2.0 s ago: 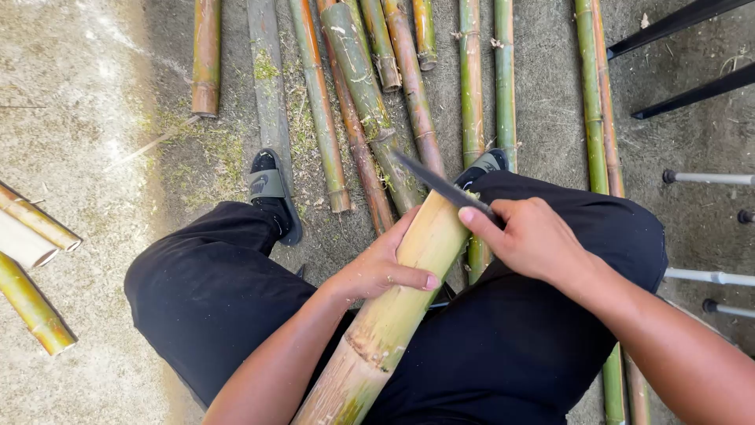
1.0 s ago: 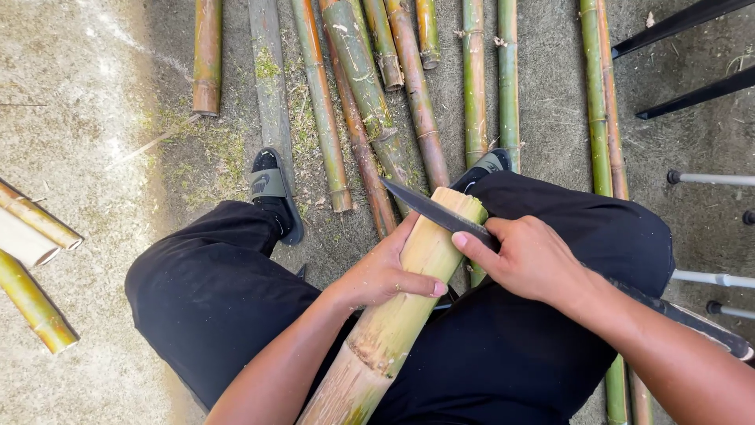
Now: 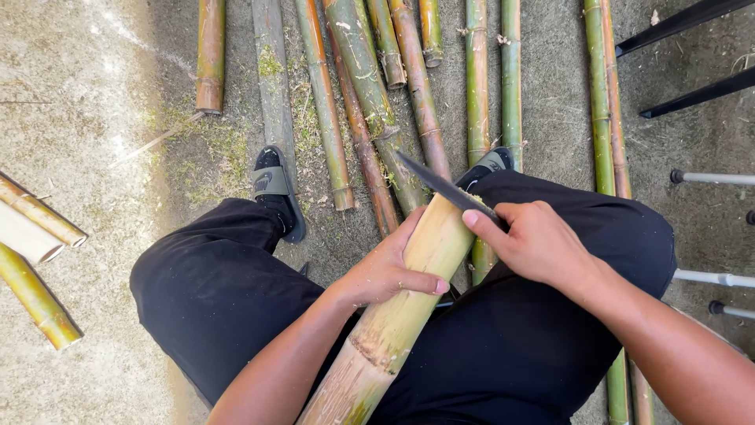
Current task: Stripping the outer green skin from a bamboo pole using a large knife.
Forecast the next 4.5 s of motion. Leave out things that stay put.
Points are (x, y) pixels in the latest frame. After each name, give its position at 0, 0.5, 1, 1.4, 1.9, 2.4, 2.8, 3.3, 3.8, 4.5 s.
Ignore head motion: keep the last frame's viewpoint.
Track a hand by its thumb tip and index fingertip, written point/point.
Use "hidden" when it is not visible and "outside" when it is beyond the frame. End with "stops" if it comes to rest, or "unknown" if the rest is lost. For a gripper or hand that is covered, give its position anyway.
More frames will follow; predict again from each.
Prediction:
thick partly peeled bamboo pole: (393, 319) (389, 320) (391, 324) (391, 326) (395, 330) (388, 325) (376, 304) (378, 308) (374, 309) (387, 303)
large knife with long black handle: (455, 195) (457, 192) (450, 202) (439, 222) (448, 214) (481, 165) (490, 173) (475, 198) (399, 288) (410, 263)
left hand: (444, 287)/(444, 209) (443, 287)/(443, 208) (448, 291)/(442, 207) (447, 290)/(436, 203) (451, 295)/(425, 204) (441, 290)/(433, 207) (387, 235)/(428, 219) (394, 331)/(387, 266) (385, 320)/(394, 260) (396, 325)/(400, 260)
right hand: (467, 216)/(495, 236) (470, 212)/(498, 238) (462, 223)/(491, 241) (453, 244)/(481, 257) (458, 233)/(496, 255) (501, 193)/(517, 222) (510, 215)/(513, 227) (486, 233)/(498, 231) (403, 317)/(443, 300) (416, 281)/(460, 287)

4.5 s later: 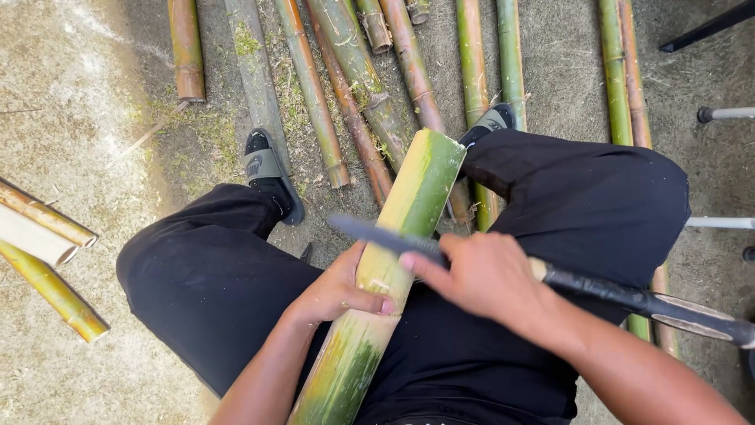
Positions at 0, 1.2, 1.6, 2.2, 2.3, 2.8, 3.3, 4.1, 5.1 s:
thick partly peeled bamboo pole: (380, 286) (382, 288) (384, 291) (389, 292) (386, 290) (390, 294) (394, 296) (398, 300) (404, 301)
large knife with long black handle: (400, 243) (416, 216) (416, 220) (448, 159) (400, 259) (457, 163) (423, 243) (421, 250) (451, 197)
left hand: (389, 307)/(394, 241) (395, 315)/(400, 239) (394, 315)/(402, 240) (401, 322)/(407, 242) (398, 320)/(406, 248) (402, 325)/(406, 245) (408, 332)/(411, 240) (409, 335)/(410, 246) (415, 340)/(407, 248)
right hand: (405, 262)/(454, 265) (419, 237)/(466, 244) (426, 242)/(472, 249) (439, 204)/(481, 226) (419, 258)/(468, 262) (444, 214)/(490, 222) (439, 254)/(485, 257) (440, 246)/(489, 250) (457, 218)/(500, 231)

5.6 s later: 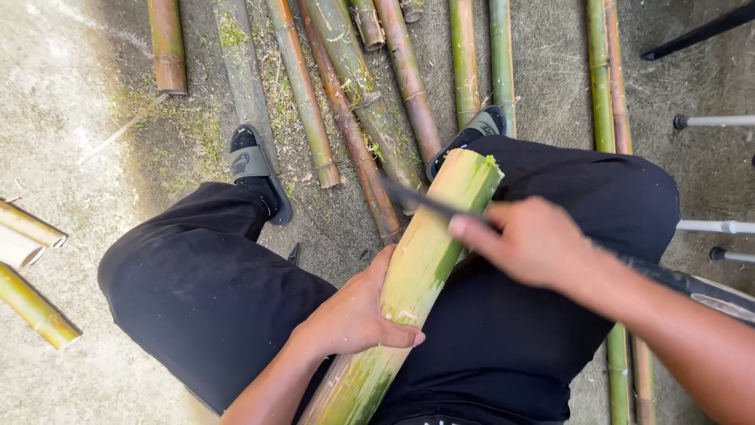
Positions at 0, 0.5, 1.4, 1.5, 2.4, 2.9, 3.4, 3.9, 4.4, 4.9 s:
thick partly peeled bamboo pole: (406, 301) (407, 300) (410, 298) (410, 296) (413, 298) (414, 296) (415, 297) (415, 297) (399, 290) (380, 300)
large knife with long black handle: (442, 209) (429, 243) (438, 228) (466, 160) (443, 215) (465, 174) (470, 158) (464, 173) (525, 90) (400, 285)
left hand: (418, 339)/(404, 244) (420, 339)/(400, 238) (424, 341)/(392, 241) (424, 339)/(390, 238) (426, 340)/(390, 238) (426, 337)/(392, 237) (426, 339)/(387, 238) (428, 340)/(394, 239) (413, 330)/(399, 239) (396, 326)/(394, 240)
right hand: (461, 219)/(504, 233) (451, 238)/(491, 245) (461, 224)/(506, 236) (467, 210)/(511, 228) (462, 223)/(507, 236) (472, 208)/(505, 225) (476, 195)/(512, 218) (476, 196)/(510, 211) (548, 123)/(554, 169) (409, 309)/(458, 294)

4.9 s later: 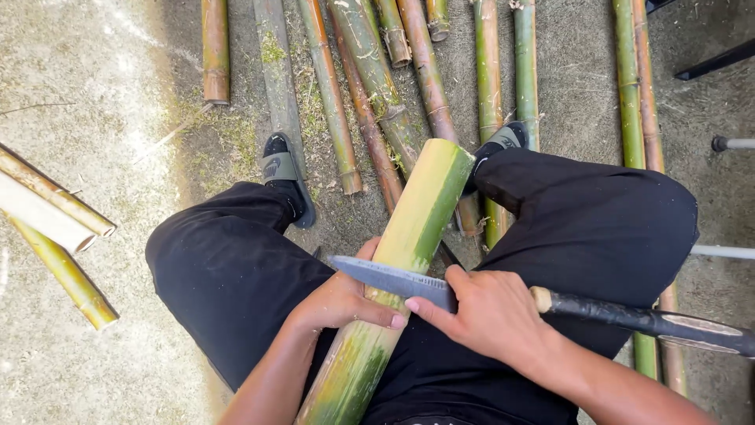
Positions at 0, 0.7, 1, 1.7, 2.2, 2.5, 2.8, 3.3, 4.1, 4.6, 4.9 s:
large knife with long black handle: (407, 283) (400, 290) (480, 179) (444, 244) (419, 265) (397, 291) (393, 300) (392, 299) (404, 302) stops
left hand: (400, 322)/(403, 243) (400, 328)/(397, 243) (405, 346)/(399, 244) (407, 357)/(352, 323) (409, 347)/(367, 285) (405, 351)/(397, 299) (406, 348)/(401, 302) (410, 344)/(401, 307) (401, 341)/(393, 299) (413, 348)/(400, 302) (415, 348)/(400, 307)
right hand: (414, 306)/(462, 296) (417, 294)/(459, 294) (471, 215)/(511, 223) (481, 283)/(483, 262) (426, 305)/(461, 297) (408, 322)/(446, 315) (409, 328)/(446, 325) (406, 326)/(443, 320) (422, 331)/(460, 330) (419, 333)/(460, 332) (416, 336)/(459, 332)

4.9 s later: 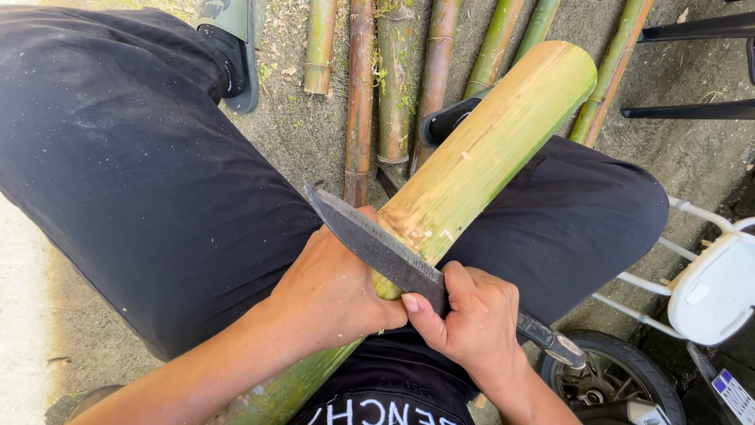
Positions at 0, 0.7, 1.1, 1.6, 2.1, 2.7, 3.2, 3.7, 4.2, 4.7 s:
thick partly peeled bamboo pole: (405, 238) (409, 240) (410, 240) (411, 236) (409, 237) (413, 230) (413, 231) (417, 233) stops
large knife with long black handle: (393, 257) (388, 252) (388, 248) (388, 244) (436, 195) (401, 253) (396, 255) (392, 246) (392, 240) (391, 232)
left hand: (412, 307)/(405, 255) (417, 304)/(417, 249) (419, 297)/(418, 248) (417, 295)/(419, 253) (405, 300)/(373, 239) (406, 304)/(405, 249) (417, 305)/(414, 239) (421, 308)/(421, 245) (423, 304)/(425, 242) (421, 301)/(424, 248)
right hand: (403, 293)/(450, 300) (398, 285)/(429, 266) (397, 284)/(436, 276) (393, 278)/(437, 277) (436, 231)/(461, 250) (413, 290)/(459, 301) (407, 291)/(455, 303) (402, 281)/(443, 287) (402, 276)/(437, 274) (403, 269)/(444, 280)

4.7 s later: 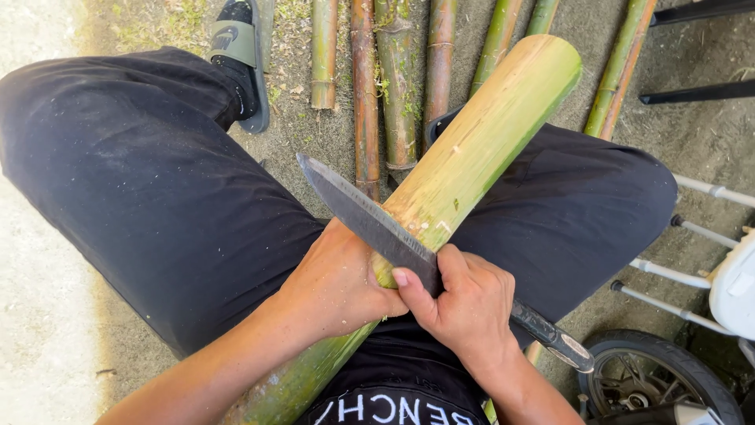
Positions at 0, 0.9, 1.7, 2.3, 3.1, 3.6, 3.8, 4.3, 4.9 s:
thick partly peeled bamboo pole: (408, 229) (411, 233) (416, 236) (420, 234) (419, 236) (412, 230) (415, 233) (421, 244) (406, 250)
large knife with long black handle: (383, 234) (395, 253) (391, 248) (394, 247) (500, 173) (395, 257) (393, 256) (434, 222) (422, 247)
left hand: (413, 299)/(414, 247) (418, 303)/(404, 232) (421, 301)/(420, 243) (419, 300)/(419, 251) (409, 315)/(381, 218) (418, 305)/(397, 215) (422, 306)/(411, 235) (410, 321)/(388, 217) (402, 315)/(384, 225)
right hand: (396, 269)/(440, 278) (407, 286)/(452, 300) (400, 285)/(439, 286) (399, 280)/(437, 276) (503, 223)/(514, 253) (404, 292)/(455, 302) (403, 289)/(454, 302) (425, 269)/(465, 276) (433, 283)/(470, 296)

